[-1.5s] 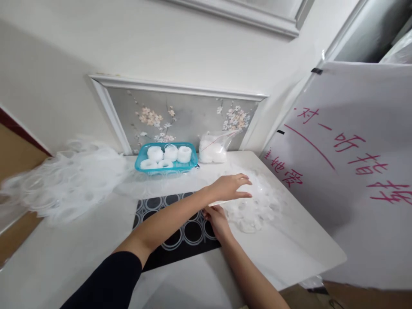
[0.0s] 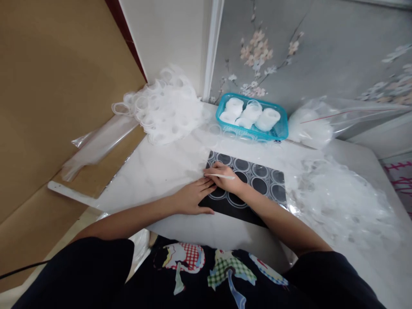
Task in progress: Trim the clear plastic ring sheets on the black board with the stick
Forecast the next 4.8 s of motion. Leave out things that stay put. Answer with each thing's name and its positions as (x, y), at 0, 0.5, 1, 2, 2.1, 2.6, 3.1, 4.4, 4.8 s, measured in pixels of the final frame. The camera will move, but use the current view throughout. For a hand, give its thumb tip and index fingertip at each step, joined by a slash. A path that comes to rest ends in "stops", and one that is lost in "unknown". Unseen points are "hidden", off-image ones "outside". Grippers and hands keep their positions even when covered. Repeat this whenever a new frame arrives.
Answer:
white stick with a blade tip: (221, 176) (241, 168) (248, 175) (235, 194) (239, 192) (264, 179) (264, 180) (259, 200) (309, 195)
bunch of clear plastic rings: hidden (219, 172) hidden hidden hidden (244, 179) (243, 179) (262, 184) (270, 185)
left hand: (214, 214)/(217, 187) (219, 208)/(219, 188) (222, 217)/(226, 193) (223, 221)/(229, 192) (220, 226)/(229, 192) (231, 214)/(235, 192) (228, 214)/(234, 194) (240, 219)/(248, 195) (256, 216)/(261, 196)
right hand: (205, 176)/(202, 177) (225, 174)/(221, 177) (230, 175)/(226, 178) (228, 176)/(223, 176) unknown

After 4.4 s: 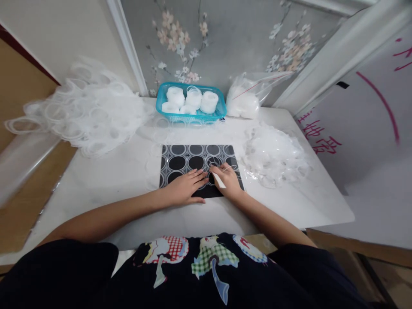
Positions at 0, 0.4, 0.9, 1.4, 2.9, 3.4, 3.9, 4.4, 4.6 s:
white stick with a blade tip: (218, 179) (251, 161) (248, 163) (235, 171) (255, 188) (259, 186) (349, 181) (269, 172) (222, 174)
bunch of clear plastic rings: (217, 165) (223, 163) (231, 160) (228, 162) (234, 176) (234, 175) (326, 154) (238, 163) (201, 173)
left hand: (206, 203)/(209, 179) (217, 194)/(218, 175) (225, 196)/(226, 175) (222, 200)/(227, 177) (222, 210)/(230, 188) (223, 209)/(231, 189) (221, 216)/(230, 191) (196, 224)/(201, 201) (197, 222)/(200, 199)
right hand: (213, 167)/(209, 170) (234, 160)/(231, 166) (233, 164)/(230, 167) (238, 161)/(232, 161) (235, 183)/(231, 182) (237, 181)/(233, 182) (308, 159)/(295, 153) (242, 162)/(238, 162) (204, 179)/(203, 182)

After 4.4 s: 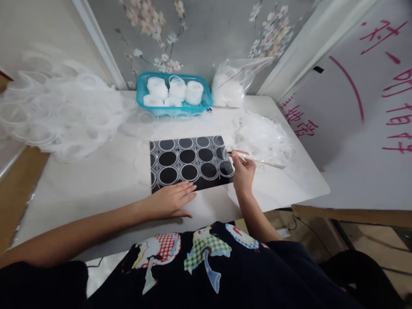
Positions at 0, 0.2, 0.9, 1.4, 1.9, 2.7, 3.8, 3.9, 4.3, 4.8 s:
white stick with a blade tip: (257, 160) (214, 167) (211, 172) (224, 130) (187, 166) (207, 113) (178, 178) (180, 193) (194, 98) (184, 151)
bunch of clear plastic rings: (229, 154) (193, 168) (190, 173) (180, 176) (169, 178) hidden (150, 185) (151, 186) (160, 176) (171, 162)
left hand: (192, 218)/(196, 196) (193, 216)/(194, 194) (195, 212)/(192, 191) (191, 224)/(190, 195) (183, 220)/(180, 197) (181, 222)/(179, 198) (177, 217)/(171, 196) (178, 216)/(170, 195) (173, 207)/(169, 196) (156, 182)/(154, 179)
right hand: (232, 153)/(228, 154) (196, 174)/(195, 177) (192, 182)/(191, 184) (203, 130)/(198, 138) (174, 184)/(174, 186) (180, 120)/(176, 124) (162, 191)/(160, 194) (160, 193)/(159, 195) (163, 102)/(160, 104) (170, 163)/(171, 166)

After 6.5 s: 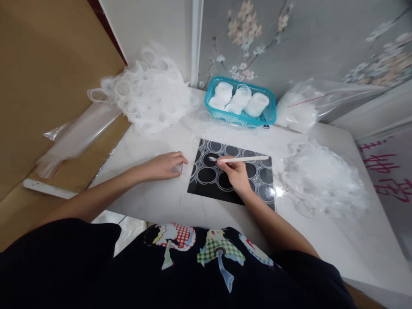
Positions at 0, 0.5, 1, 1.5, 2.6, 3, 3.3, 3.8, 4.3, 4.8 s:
white stick with a blade tip: (243, 159) (246, 151) (245, 152) (211, 155) (217, 160) (209, 159) (208, 159) (210, 167) (252, 120) (276, 135)
bunch of clear plastic rings: (212, 160) (232, 161) (228, 156) hidden (200, 172) (198, 168) (198, 168) (196, 169) (212, 163) (252, 147)
left hand: (181, 174)/(187, 168) (213, 154)/(214, 153) (202, 169)/(207, 159) (184, 170)/(186, 173) (182, 180)/(189, 170) (185, 188)/(190, 183) (186, 187)/(191, 181) (187, 187)/(192, 182) (183, 188)/(190, 182) (240, 143)/(260, 116)
right hand: (218, 161)/(217, 162) (250, 143)/(238, 149) (235, 146)/(228, 149) (192, 175)/(193, 176) (195, 175)/(195, 176) (193, 174)/(192, 176) (193, 175)/(192, 176) (195, 176)/(190, 178) (215, 122)/(207, 124) (270, 135)/(260, 136)

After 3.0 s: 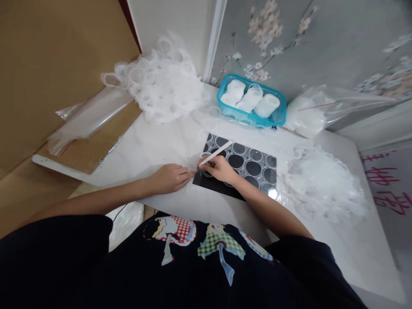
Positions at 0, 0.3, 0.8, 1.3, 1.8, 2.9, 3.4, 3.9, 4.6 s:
white stick with a blade tip: (216, 153) (214, 153) (216, 161) (264, 117) (297, 128) (395, 159) (379, 153) (301, 184) (301, 184)
bunch of clear plastic rings: (205, 160) (205, 160) (202, 161) (222, 154) (269, 137) (288, 174) (289, 132) (253, 136) (231, 168)
left hand: (190, 178)/(194, 175) (191, 178)/(196, 173) (192, 179)/(196, 174) (188, 179)/(195, 174) (256, 133)/(280, 108) (274, 168)/(265, 166) (291, 112)/(270, 106) (272, 116)/(264, 120) (260, 152)/(272, 147)
right hand: (199, 166)/(198, 168) (199, 166)/(198, 168) (200, 168)/(195, 169) (226, 116)/(218, 117) (291, 125)/(277, 128) (370, 200)/(330, 188) (338, 162)/(320, 160) (254, 131)/(247, 124) (237, 173)/(236, 170)

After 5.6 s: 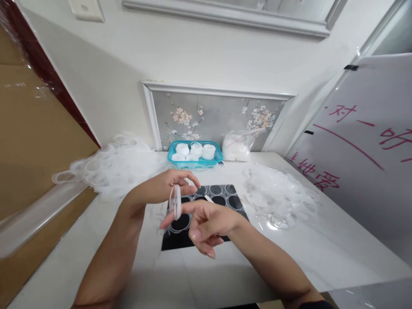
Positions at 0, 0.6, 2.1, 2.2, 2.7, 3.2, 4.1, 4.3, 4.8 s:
bunch of clear plastic rings: (176, 203) (181, 189) (206, 195) (205, 193) (218, 182) (215, 185) (217, 191) (219, 191) (225, 190)
left hand: (193, 185)/(196, 182) (184, 175)/(189, 177) (217, 195)/(212, 195) (218, 194)/(214, 199) (214, 211)/(211, 206) (211, 215)/(208, 212) (214, 224)/(216, 216) (213, 225)/(215, 218) (214, 223)/(213, 222)
right hand: (190, 240)/(159, 228) (179, 211)/(173, 199) (187, 209)/(192, 162) (191, 202)/(190, 164) (235, 197)/(219, 166) (237, 200)/(204, 164) (244, 182)/(200, 168) (243, 195)/(201, 167) (346, 193)/(211, 163)

